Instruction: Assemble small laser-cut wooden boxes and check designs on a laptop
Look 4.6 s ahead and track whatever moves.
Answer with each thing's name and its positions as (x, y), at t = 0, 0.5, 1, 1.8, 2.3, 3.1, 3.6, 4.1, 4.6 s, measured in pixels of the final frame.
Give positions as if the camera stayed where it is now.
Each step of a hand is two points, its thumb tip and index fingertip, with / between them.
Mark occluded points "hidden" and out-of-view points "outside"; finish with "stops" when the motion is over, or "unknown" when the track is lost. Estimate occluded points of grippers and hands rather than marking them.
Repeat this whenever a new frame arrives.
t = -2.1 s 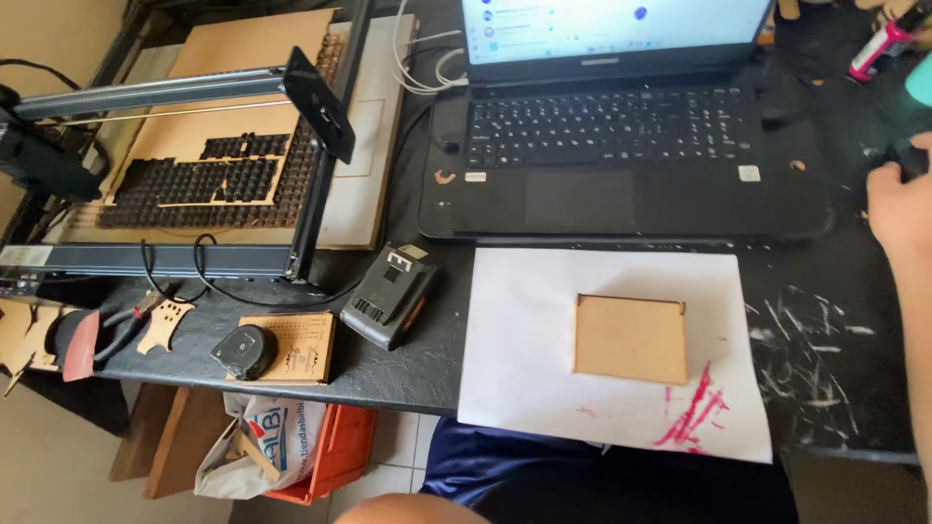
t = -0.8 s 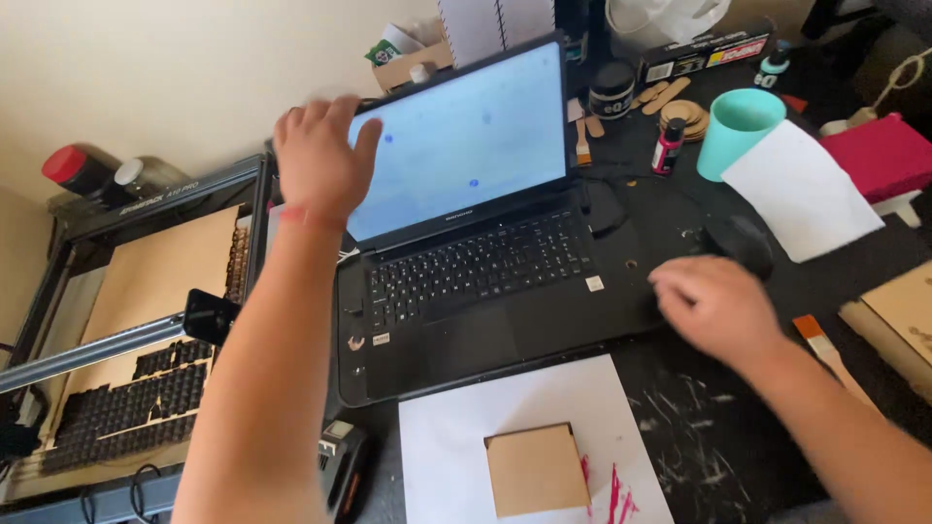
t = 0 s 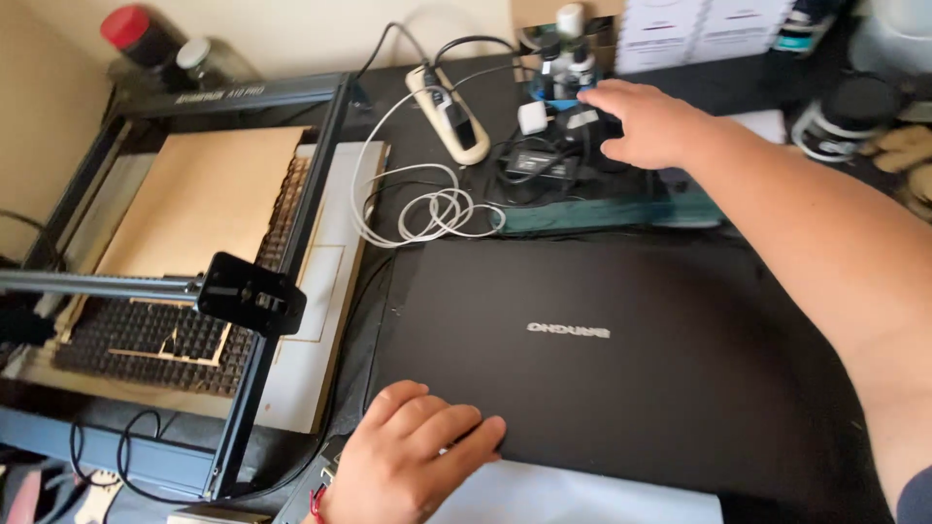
black laptop: (597, 349) (595, 349) (577, 341) (588, 334) (576, 316) (558, 286) stops
black earbud case with white sticker: hidden (601, 115) (625, 228) (676, 475) (677, 495) outside outside outside outside
left hand: (497, 445)/(497, 425) (497, 431)/(500, 420) (480, 434)/(508, 431) (557, 393)/(540, 312) unknown
right hand: (610, 144)/(583, 94) (610, 118)/(599, 103) outside (688, 473)/(666, 463) (683, 484)/(661, 464) outside outside outside outside

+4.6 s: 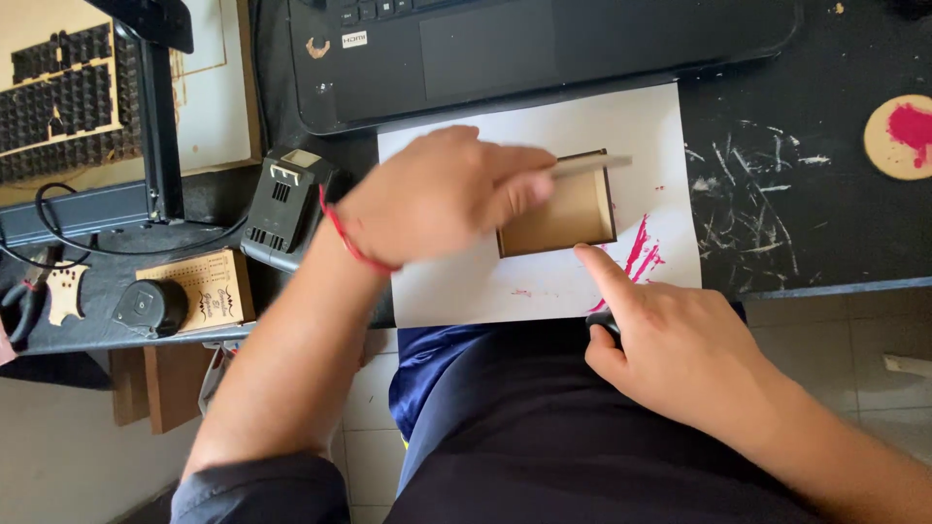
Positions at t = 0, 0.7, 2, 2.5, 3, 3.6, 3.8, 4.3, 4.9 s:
small unpainted wooden box: (553, 207) (562, 205) (558, 209) (546, 211) (540, 215) (531, 220) (533, 220) (532, 216) (437, 175)
black earbud case with white sticker: (603, 323) (606, 324) (720, 218) (745, 200) (758, 198) stops
magenta painted box: hidden hidden hidden outside outside outside outside outside (750, 211)
white painted box: hidden hidden hidden outside outside outside outside outside (632, 210)
left hand: (549, 184)/(511, 199) (547, 212)/(568, 175) (543, 270)/(517, 153) (530, 264)/(508, 153) (528, 264)/(502, 160) (531, 263)/(493, 168) (531, 261)/(496, 168) (523, 266)/(499, 164) (451, 227)/(376, 148)
right hand: (608, 331)/(586, 252) (609, 330)/(587, 252) (739, 216)/(714, 157) (782, 170)/(765, 159) outside outside outside outside (818, 199)/(757, 150)

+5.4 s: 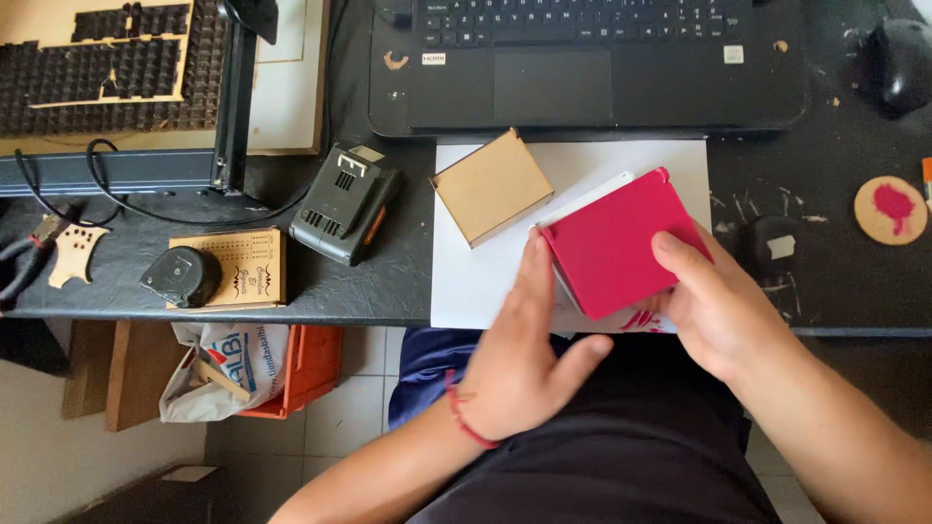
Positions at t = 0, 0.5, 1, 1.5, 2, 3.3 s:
magenta painted box: (623, 245) (659, 235) (663, 232) (666, 232) (663, 233) (667, 325)
white painted box: (590, 201) (583, 195) hidden hidden hidden (650, 222)
left hand: (597, 339)/(544, 240) (631, 295)/(583, 204) (594, 303)/(575, 219) (574, 296)/(579, 240) (580, 293)/(575, 245) (580, 312)/(662, 230)
right hand: (660, 241)/(636, 215) (674, 279)/(665, 256) (698, 283)/(695, 238) (740, 274)/(708, 219) (714, 307)/(717, 227) (681, 421)/(663, 429)

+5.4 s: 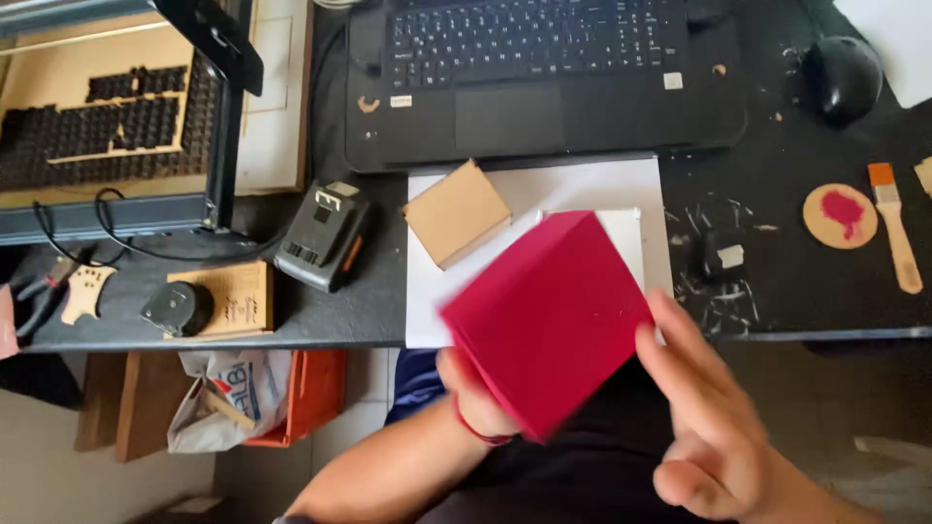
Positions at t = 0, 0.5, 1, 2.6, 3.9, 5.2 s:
black earbud case with white sticker: (722, 255) (722, 255) (722, 255) (722, 255) (722, 255) (593, 381)
magenta painted box: (546, 323) (576, 357) (585, 362) (587, 369) (591, 253) (591, 246)
left hand: outside/(578, 389) outside/(569, 430) (475, 445)/(573, 375) (509, 359)/(598, 333) (555, 304)/(526, 234) (576, 396)/(581, 350)
right hand: (685, 478)/(655, 338) (639, 430)/(661, 413) (646, 439)/(669, 423) unknown

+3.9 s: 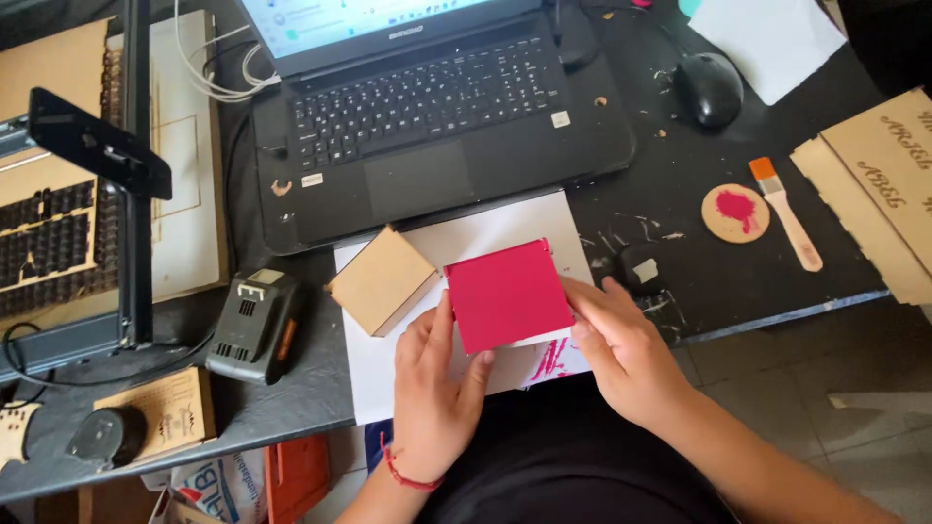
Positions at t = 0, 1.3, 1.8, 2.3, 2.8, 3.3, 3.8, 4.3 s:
black earbud case with white sticker: (639, 269) (534, 419) (540, 435) (537, 448) (541, 426) (567, 434) (552, 496) (533, 502)
left hand: (486, 350)/(444, 289) (506, 449)/(506, 399) (491, 422)/(517, 412) (513, 479)/(527, 408) (516, 444)/(524, 429) outside/(540, 485) (516, 472)/(545, 445) outside/(551, 456)
right hand: (582, 320)/(557, 278) (548, 459)/(539, 356) (553, 468)/(565, 344) (563, 433)/(519, 401) (566, 417)/(514, 388) (567, 451)/(537, 387) outside/(545, 402) outside/(581, 511)

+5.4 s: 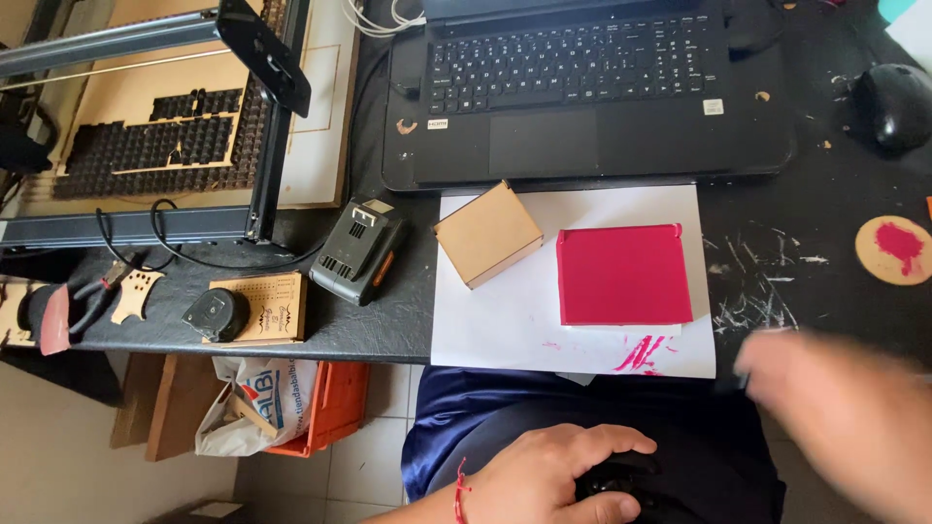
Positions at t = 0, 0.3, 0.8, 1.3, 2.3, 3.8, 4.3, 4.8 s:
black earbud case with white sticker: (619, 480) (606, 474) (600, 457) (604, 447) (602, 443) hidden hidden hidden
black earbud: (740, 381) (751, 336) (771, 255) stops
black earbud: hidden hidden hidden (623, 430) (808, 285) stops
left hand: (632, 508)/(652, 445) (622, 505)/(640, 437) (631, 503)/(648, 418) (636, 494)/(647, 415) (623, 458)/(630, 439) (478, 283)/(454, 221) (505, 267)/(478, 193) (502, 286)/(481, 203)
right hand: (751, 404)/(744, 382) (779, 251)/(786, 244) (621, 481)/(619, 471) (643, 474)/(635, 458) (796, 378)/(787, 369) unknown

